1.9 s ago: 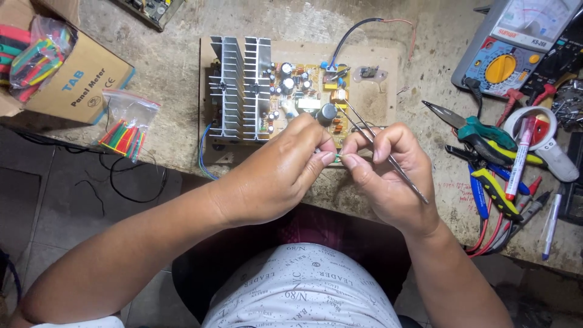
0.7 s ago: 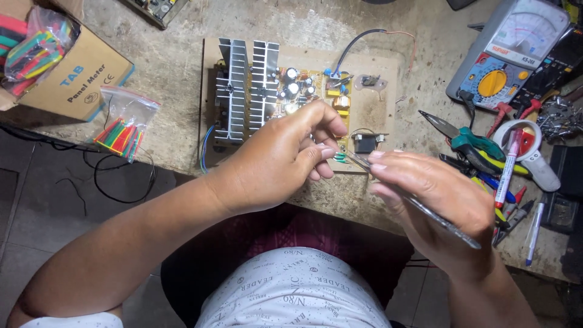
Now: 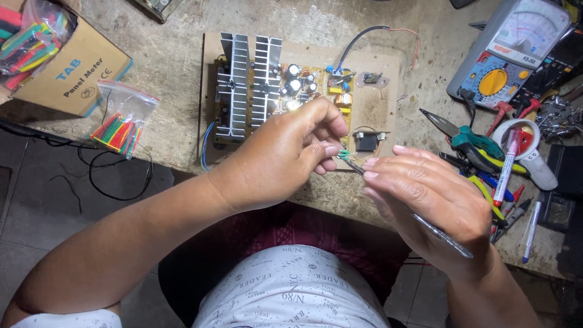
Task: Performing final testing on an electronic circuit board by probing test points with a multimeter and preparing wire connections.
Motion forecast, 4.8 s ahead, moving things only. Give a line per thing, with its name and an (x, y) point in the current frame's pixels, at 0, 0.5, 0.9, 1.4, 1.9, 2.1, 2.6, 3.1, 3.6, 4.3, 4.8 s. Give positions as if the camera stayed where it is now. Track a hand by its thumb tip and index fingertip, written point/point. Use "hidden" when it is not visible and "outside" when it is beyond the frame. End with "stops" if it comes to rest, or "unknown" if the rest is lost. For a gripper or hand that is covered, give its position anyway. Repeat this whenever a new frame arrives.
metal tweezers: (414, 215) (412, 219) (413, 220) (405, 222) (401, 221) (401, 221) (427, 230) (402, 158) (396, 153) (395, 153) (400, 149)
left hand: (334, 145)/(343, 140) (334, 146)/(341, 140) (338, 147)/(340, 139) (339, 147)/(338, 139) (337, 148)/(336, 140) (337, 148)/(336, 140) (337, 146)/(337, 137) (339, 149)/(340, 139) (331, 160)/(333, 138) (335, 161)/(328, 140) (330, 144)/(336, 133)
right hand: (367, 192)/(369, 184) (372, 196)/(368, 182) (369, 196)/(366, 184) (367, 198)/(361, 182) (363, 196)/(361, 183) (364, 197)/(361, 183) (387, 208)/(379, 191) (360, 162)/(375, 156) (355, 164)/(376, 158) (354, 163)/(378, 160) (360, 159)/(384, 156)

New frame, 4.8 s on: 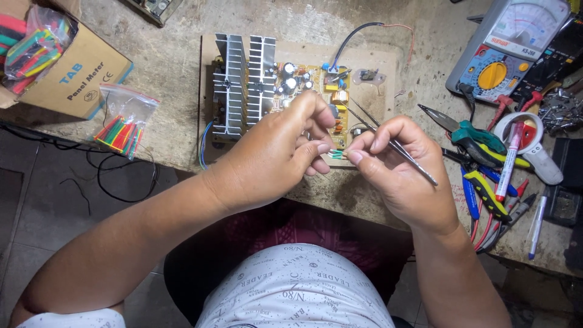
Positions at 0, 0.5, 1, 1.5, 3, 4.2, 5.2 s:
metal tweezers: (394, 144) (398, 149) (379, 137) (373, 131) (385, 207) (359, 221) (354, 220)
left hand: (323, 141)/(329, 130) (322, 145)/(314, 148) (322, 147)/(312, 141) (323, 148)/(312, 144) (329, 147)/(321, 137) (330, 150)/(322, 152) (327, 149)/(322, 150)
right hand: (354, 155)/(377, 151) (356, 156)/(383, 159) (339, 151)/(369, 145) (336, 150)/(365, 132) (353, 188)/(361, 173) (340, 188)/(342, 181) (335, 190)/(338, 184)

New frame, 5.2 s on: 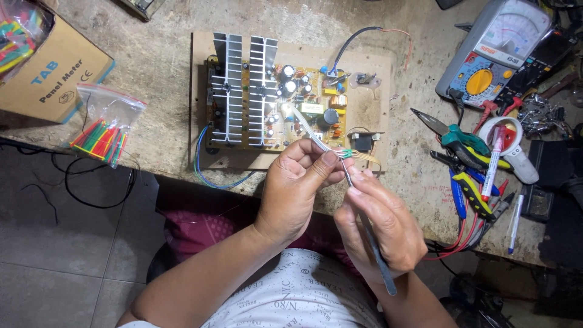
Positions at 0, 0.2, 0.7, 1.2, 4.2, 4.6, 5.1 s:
metal tweezers: (368, 228) (369, 227) (368, 225) (370, 228) hidden hidden (550, 195)
ribbon cable with green heat-shrink sleeves: (347, 153) (347, 153) (346, 153) (344, 155) (561, 194) hidden hidden
left hand: (333, 154)/(327, 154) (333, 154)/(327, 159) (332, 154)/(325, 159) (332, 155)/(326, 156) (564, 248)/outside outside (526, 244)/(564, 230)

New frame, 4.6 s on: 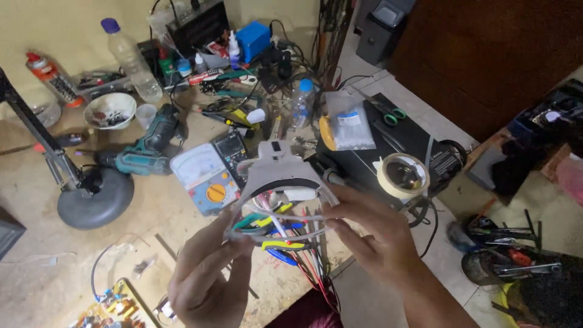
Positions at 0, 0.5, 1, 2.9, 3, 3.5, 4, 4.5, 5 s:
white magnifier glasses: (278, 178) (396, 118) (381, 123) hidden hidden hidden hidden hidden hidden
left hand: (253, 243)/(249, 239) (289, 271)/(284, 249) (248, 296)/(240, 286) unknown
right hand: (334, 222)/(327, 208) (425, 150)/(425, 145) (382, 124)/(381, 112) unknown

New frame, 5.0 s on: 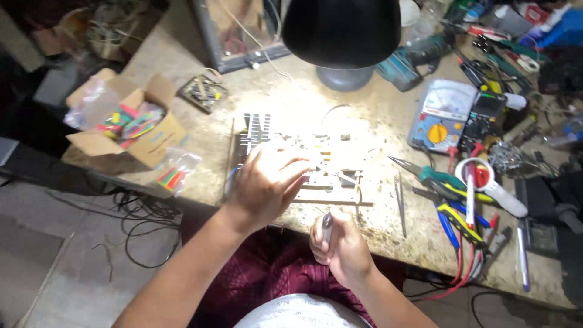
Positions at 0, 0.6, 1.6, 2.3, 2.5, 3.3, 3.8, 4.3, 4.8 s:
ribbon cable with green heat-shrink sleeves: hidden (332, 170) (328, 175) (329, 159) (328, 157) (326, 167) (326, 171) stops
small white lighter: (326, 229) (324, 200) (323, 197) (322, 220) (323, 208) (318, 197) (324, 192) stops
left hand: (307, 176)/(308, 169) (311, 167)/(315, 161) (310, 167)/(308, 167) (313, 157)/(318, 153) (314, 156)/(317, 152) (313, 165)/(317, 160) stops
right hand: (330, 215)/(321, 241) (334, 186)/(318, 208) (332, 188)/(319, 204) (333, 203)/(314, 226) (337, 197)/(314, 218) (329, 183)/(311, 203) (333, 182)/(317, 196) (334, 183)/(319, 197) (334, 186)/(317, 202)

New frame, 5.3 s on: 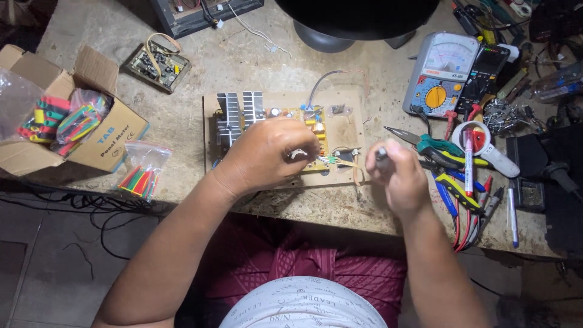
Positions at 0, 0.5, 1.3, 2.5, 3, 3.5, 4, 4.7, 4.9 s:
ribbon cable with green heat-shrink sleeves: (332, 159) (330, 158) (332, 155) (316, 184) (328, 165) stops
small white lighter: (382, 159) hidden hidden (395, 119) stops
left hand: (311, 159)/(318, 151) (310, 155)/(318, 141) (307, 157)/(316, 127) (328, 179)/(331, 165) (335, 196)/(331, 159) (204, 194)/(193, 192) (235, 198)/(225, 194) (226, 201)/(196, 189) (240, 202)/(209, 183)
right hand: (392, 147)/(367, 169) (336, 147)/(334, 172) (340, 147)/(340, 174) (336, 192)/(328, 185) (372, 179)/(372, 167) (369, 185)/(372, 170) stops

